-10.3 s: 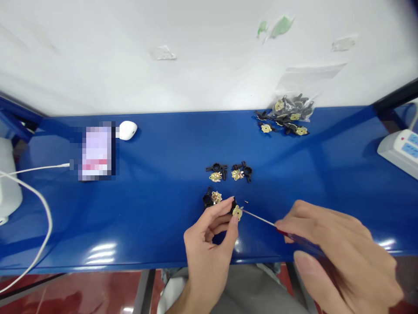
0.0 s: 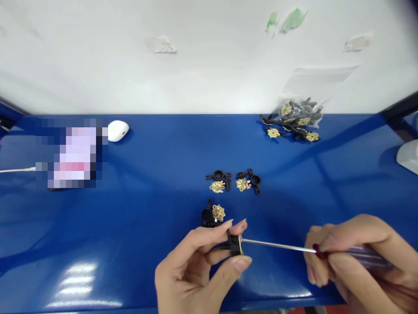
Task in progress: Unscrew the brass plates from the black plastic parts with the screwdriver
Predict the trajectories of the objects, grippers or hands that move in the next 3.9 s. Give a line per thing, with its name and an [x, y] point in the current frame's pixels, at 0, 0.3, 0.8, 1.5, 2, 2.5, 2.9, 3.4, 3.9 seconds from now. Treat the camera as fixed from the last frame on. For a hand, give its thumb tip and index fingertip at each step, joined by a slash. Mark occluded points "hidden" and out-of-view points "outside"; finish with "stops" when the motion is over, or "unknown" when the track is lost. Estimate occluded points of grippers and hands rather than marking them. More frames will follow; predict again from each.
red-handled screwdriver: [320, 252] [311, 242] [310, 245] [310, 241] [309, 237] [308, 240] [310, 241] [311, 226] [287, 223]
black plastic part with brass plate: [235, 244] [234, 243] [236, 245] [235, 246] [236, 245] [239, 250] [242, 252] [236, 241] [234, 237]
left hand: [246, 254]/[233, 236] [243, 255]/[233, 238] [245, 253]/[234, 237] [246, 256]/[238, 239] [248, 255]/[242, 237] [251, 260]/[241, 233] [254, 264]/[247, 237] [240, 245]/[236, 219] [243, 241]/[239, 217]
right hand: [321, 246]/[319, 249] [312, 246]/[310, 242] [304, 241]/[304, 250] [301, 239]/[305, 247] [295, 240]/[296, 237] [294, 238]/[295, 239] [296, 238]/[298, 240] [316, 235]/[298, 218] [296, 234]/[282, 220]

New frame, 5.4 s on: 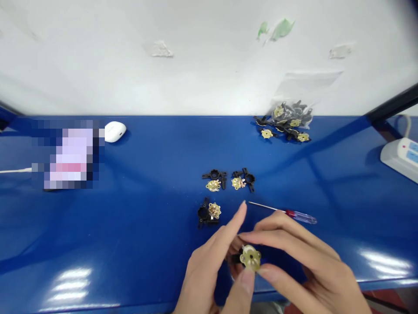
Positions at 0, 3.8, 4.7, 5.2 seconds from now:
black plastic part with brass plate: [249, 257] [252, 217] stops
right hand: [257, 260]/[245, 242] [263, 225]/[255, 215] stops

